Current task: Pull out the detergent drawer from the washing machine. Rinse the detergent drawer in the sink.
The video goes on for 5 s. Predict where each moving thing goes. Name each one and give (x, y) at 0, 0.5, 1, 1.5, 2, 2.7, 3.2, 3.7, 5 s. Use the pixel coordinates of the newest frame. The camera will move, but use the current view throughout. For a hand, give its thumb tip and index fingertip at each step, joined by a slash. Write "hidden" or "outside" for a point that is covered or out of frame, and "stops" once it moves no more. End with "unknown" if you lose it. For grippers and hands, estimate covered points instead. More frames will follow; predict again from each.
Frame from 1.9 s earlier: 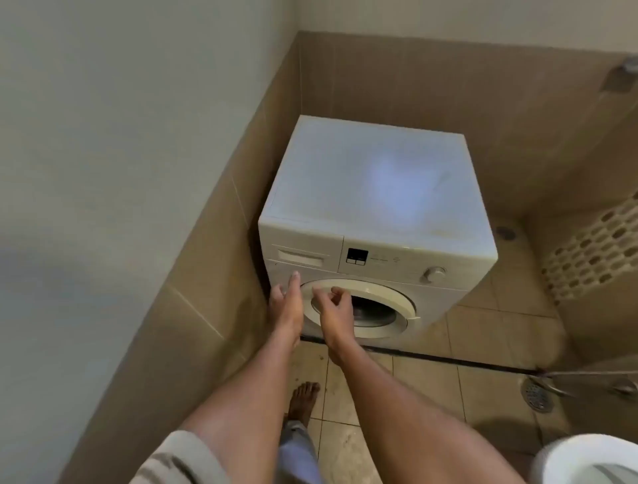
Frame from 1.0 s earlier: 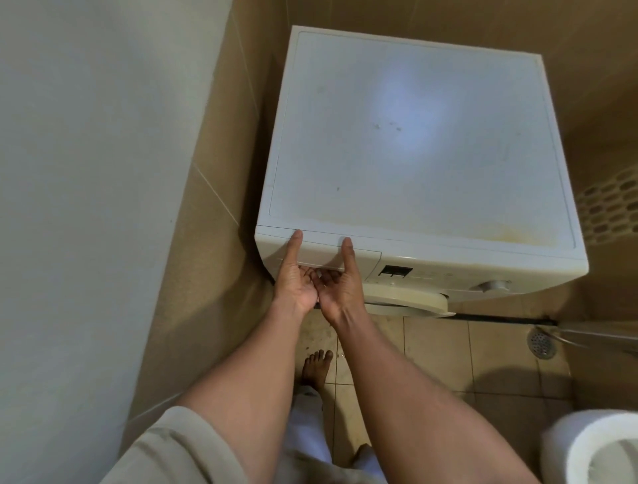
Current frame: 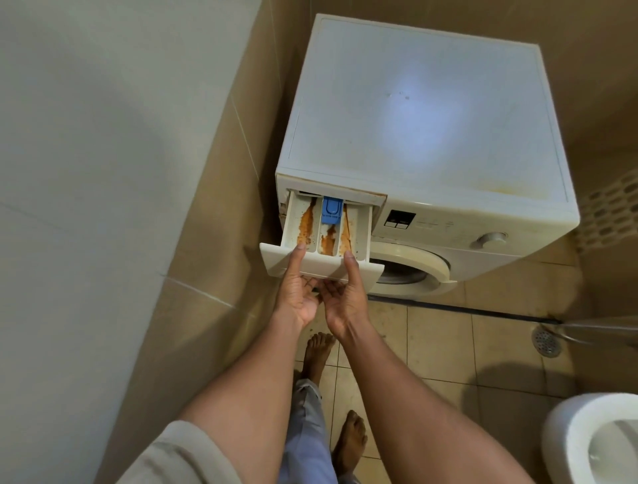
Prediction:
white detergent drawer with blue insert: (323, 237) (322, 237) (322, 233) (321, 238) (343, 287) outside outside hidden hidden
left hand: (309, 249)/(313, 257) (310, 246)/(307, 256) (323, 250)/(315, 251) (319, 264)/(314, 261) (328, 336)/(329, 316) (602, 442)/(603, 419) outside outside unknown
right hand: (342, 256)/(335, 264) (343, 238)/(343, 260) (324, 243)/(336, 206) (319, 253)/(332, 213) (336, 304)/(356, 269) outside outside unknown

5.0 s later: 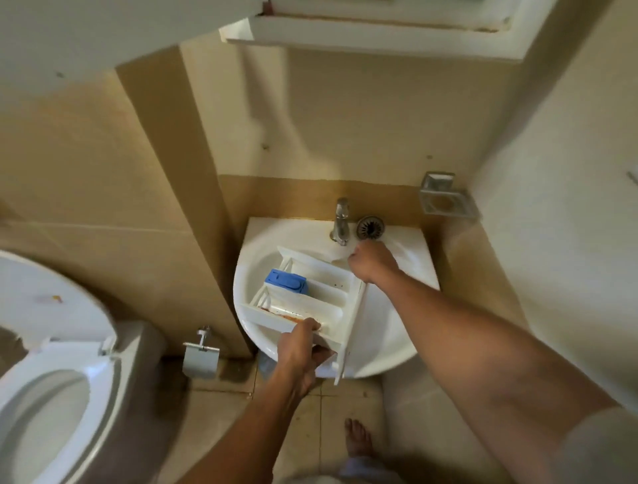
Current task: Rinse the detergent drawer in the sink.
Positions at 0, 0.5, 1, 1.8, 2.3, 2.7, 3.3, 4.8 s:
white detergent drawer with blue insert: (308, 300) (334, 290) (327, 287) (329, 286) (348, 284) (329, 289) (330, 291) (311, 283)
left hand: (320, 330)/(318, 329) (350, 311)/(349, 308) (340, 310)/(333, 311) (342, 307)/(350, 311) (358, 293)/(362, 305) (353, 306)/(345, 314) (346, 312)/(338, 306) (324, 305)/(312, 302)
right hand: (353, 258)/(357, 263) (337, 200)/(345, 209) (345, 206)/(346, 203) (346, 208)/(345, 204) (345, 209)/(345, 208) (343, 252)/(338, 249) (346, 267)/(342, 270) (333, 248)/(332, 247)

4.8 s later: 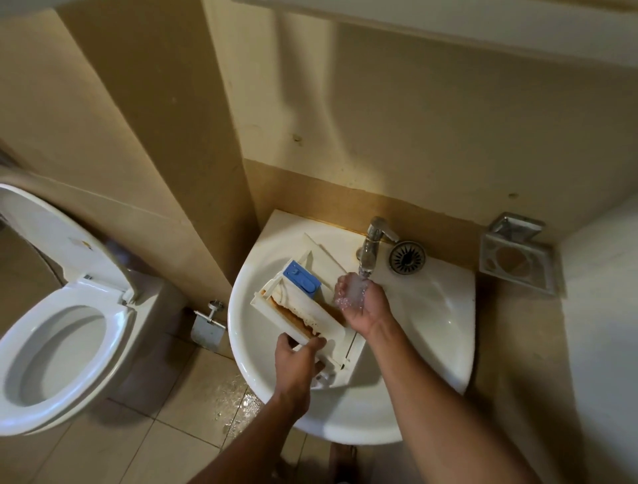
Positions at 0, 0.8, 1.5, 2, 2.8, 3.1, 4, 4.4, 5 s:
white detergent drawer with blue insert: (314, 310) (320, 316) (325, 325) (377, 345) (379, 336) (375, 326) (350, 330) stops
left hand: (320, 343)/(309, 333) (338, 350)/(315, 329) (327, 358)/(332, 348) (337, 315)/(368, 334) (330, 281)/(334, 310) (352, 302)/(344, 312) (327, 300)/(320, 305) (325, 303)/(322, 303) (330, 299)/(309, 282)
right hand: (352, 275)/(350, 275) (361, 284)/(355, 276) (374, 308)/(373, 301) (367, 306)/(381, 296) (327, 307)/(326, 303) (321, 318)/(322, 312) (373, 308)/(373, 305) (380, 306)/(381, 306) (351, 321)/(352, 318)

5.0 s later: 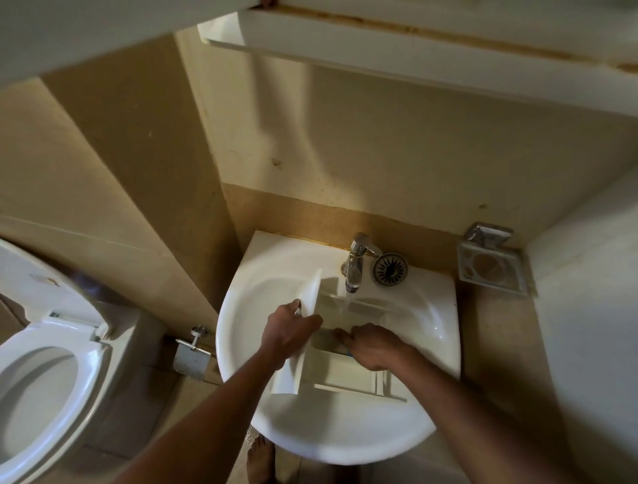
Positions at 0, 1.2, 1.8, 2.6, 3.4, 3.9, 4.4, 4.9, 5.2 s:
white detergent drawer with blue insert: (340, 344) (326, 344) (340, 338) (343, 343) (334, 340) (330, 335) (336, 336) (315, 344) (315, 340)
left hand: (321, 318)/(297, 302) (314, 315)/(288, 298) (310, 319)/(301, 331) (320, 320)/(303, 312) (315, 315)/(305, 316) (312, 313)/(308, 320) (319, 315)/(292, 299) (304, 313)/(286, 309) (280, 325)/(277, 329)
right hand: (342, 338)/(342, 334) (341, 298)/(337, 295) (311, 351)/(305, 363) (346, 367)/(349, 370) (341, 291)/(340, 286) (331, 355)/(325, 353) (343, 356)/(335, 348) (359, 345)/(354, 326) (344, 320)/(345, 330)

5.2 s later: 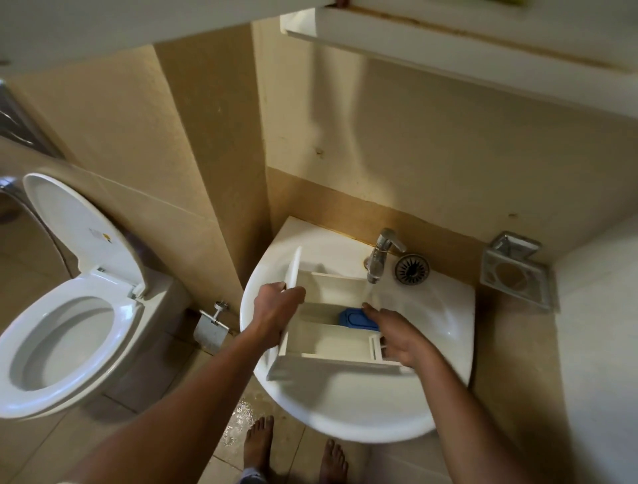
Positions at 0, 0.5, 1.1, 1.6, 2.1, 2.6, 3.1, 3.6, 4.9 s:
white detergent drawer with blue insert: (332, 319) (370, 333) (378, 333) (375, 331) (361, 325) (345, 337) (341, 351) (368, 351) (358, 323)
left hand: (302, 298)/(298, 302) (329, 312)/(338, 314) (332, 300)/(334, 299) (327, 296)/(329, 297) (314, 301)/(320, 279) (297, 269)/(323, 302) (332, 305)/(323, 304) (369, 299)/(359, 293) (348, 294)/(344, 304)
right hand: (361, 307)/(360, 318) (406, 305)/(410, 329) (416, 312)/(416, 329) (419, 314)/(417, 317) (402, 343)/(402, 324) (408, 370)/(396, 350) (387, 397)/(376, 383) (415, 369)/(418, 393) (382, 332)/(379, 345)

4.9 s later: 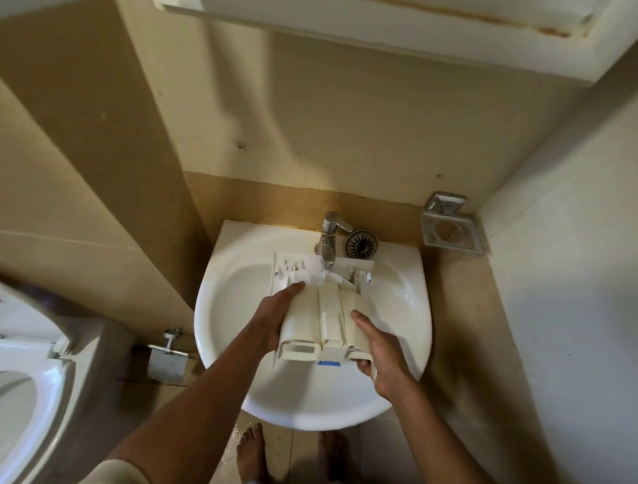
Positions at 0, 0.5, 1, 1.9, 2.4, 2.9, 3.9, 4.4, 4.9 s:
white detergent drawer with blue insert: (323, 312) (306, 312) (306, 310) (336, 332) (355, 334) (303, 334) (302, 335) (353, 331) (374, 330)
left hand: (307, 287)/(304, 297) (282, 291)/(289, 297) (280, 293)/(285, 300) (313, 312)/(320, 315) (329, 316)/(336, 305) (290, 311)/(289, 317) (273, 317)/(275, 322) (324, 317)/(334, 323) (348, 298)/(363, 311)
right hand: (348, 316)/(348, 328) (333, 306)/(335, 317) (330, 304)/(332, 320) (365, 338)/(367, 355) (375, 346)/(379, 352) (333, 328)/(335, 339) (335, 334)/(333, 339) (354, 354)/(400, 336) (349, 378)/(390, 355)

